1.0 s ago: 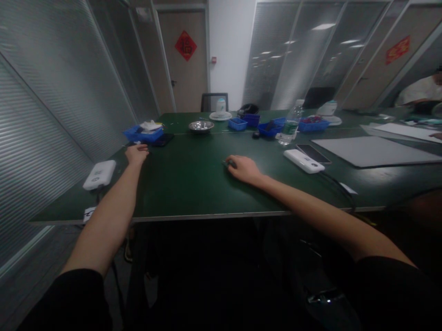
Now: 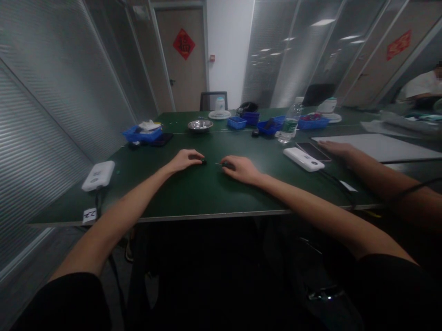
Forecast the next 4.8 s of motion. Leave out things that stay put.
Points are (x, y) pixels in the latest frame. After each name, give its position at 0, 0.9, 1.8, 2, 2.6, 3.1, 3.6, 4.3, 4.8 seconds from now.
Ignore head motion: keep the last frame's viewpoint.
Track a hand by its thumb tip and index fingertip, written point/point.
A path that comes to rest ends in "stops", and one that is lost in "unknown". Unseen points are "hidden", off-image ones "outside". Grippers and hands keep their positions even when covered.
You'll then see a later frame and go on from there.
small black plastic part: (204, 162) (212, 168) (214, 171) (215, 171) (216, 170) (217, 168) (194, 156) (165, 151) (211, 166)
left hand: (202, 163)/(204, 159) (210, 170)/(213, 167) (212, 171)/(215, 168) (212, 172)/(217, 169) (216, 175)/(220, 169) (215, 171)/(221, 169) (193, 157)/(198, 155) (166, 154)/(165, 149) (209, 167)/(211, 163)

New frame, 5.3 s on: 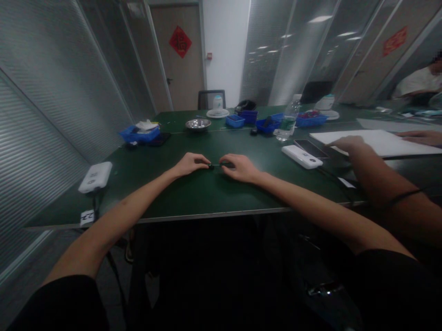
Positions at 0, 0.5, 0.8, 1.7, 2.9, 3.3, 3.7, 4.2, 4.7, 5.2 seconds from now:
small black plastic part: (210, 166) (210, 166) (210, 166) (211, 168) (207, 165) (189, 158) (158, 152) hidden hidden hidden
left hand: (209, 168)/(211, 165) (208, 168)/(210, 164) (208, 168)/(210, 164) (209, 169)/(212, 165) (208, 168)/(211, 166) (189, 160)/(191, 158) (161, 154)/(159, 152) (142, 152)/(139, 154) (146, 153)/(143, 153) (149, 153)/(148, 153)

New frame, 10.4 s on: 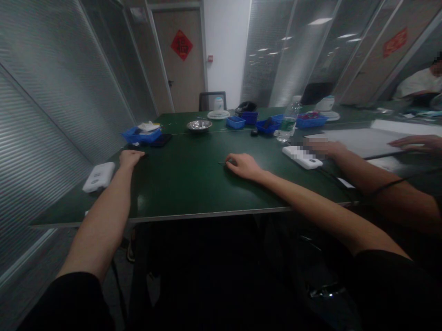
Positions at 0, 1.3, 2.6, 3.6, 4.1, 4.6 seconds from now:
small black plastic part: (145, 154) (211, 167) (214, 170) (215, 169) (165, 153) (142, 152)
left hand: (145, 153)/(142, 155) (210, 169)/(212, 166) (214, 174)/(215, 169) (213, 172)/(217, 169) (166, 155)/(167, 152) (144, 157)/(145, 152)
right hand: (227, 164)/(227, 163) (224, 171)/(221, 166) (220, 173)/(216, 169) (228, 164)/(228, 162) stops

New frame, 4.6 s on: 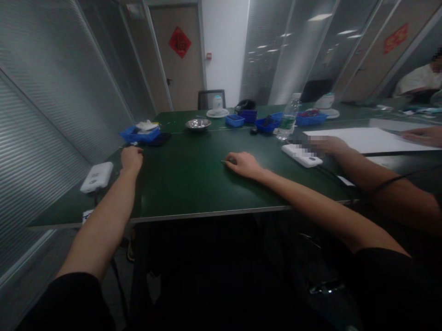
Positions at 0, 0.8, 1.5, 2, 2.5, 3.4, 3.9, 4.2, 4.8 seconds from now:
small black plastic part: hidden hidden hidden hidden (204, 161) (213, 166) (214, 168) (216, 166) (191, 156)
right hand: (227, 163)/(227, 162) (228, 164)/(228, 162) (228, 164)/(228, 162) (227, 164)/(227, 162) (223, 168)/(220, 163) (224, 168)/(217, 163) (227, 164)/(224, 160) (228, 161)/(228, 158) (229, 161)/(228, 158)

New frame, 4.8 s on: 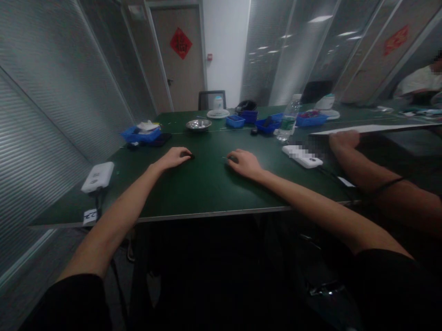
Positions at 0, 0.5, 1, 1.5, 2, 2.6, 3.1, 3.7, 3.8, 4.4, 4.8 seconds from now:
small screwdriver: (232, 158) (232, 158) (232, 158) (232, 159) (232, 159) (232, 159) (231, 160) (226, 164) (226, 165) (224, 165) (222, 167)
small black plastic part: (191, 156) (141, 153) hidden hidden hidden hidden hidden hidden hidden hidden hidden
small black plastic part: hidden hidden hidden hidden hidden hidden (154, 154) (210, 165) (210, 166) (210, 167) (213, 170)
left hand: (190, 158)/(192, 156) (145, 158)/(141, 155) stops
right hand: (229, 161)/(228, 159) (229, 161)/(228, 159) (229, 161)/(228, 159) (228, 162)/(228, 159) (228, 162)/(228, 159) (228, 162)/(227, 160) (228, 164)/(226, 161) (225, 169)/(221, 164) (225, 169)/(222, 165) (223, 170)/(219, 166) (222, 172)/(217, 168)

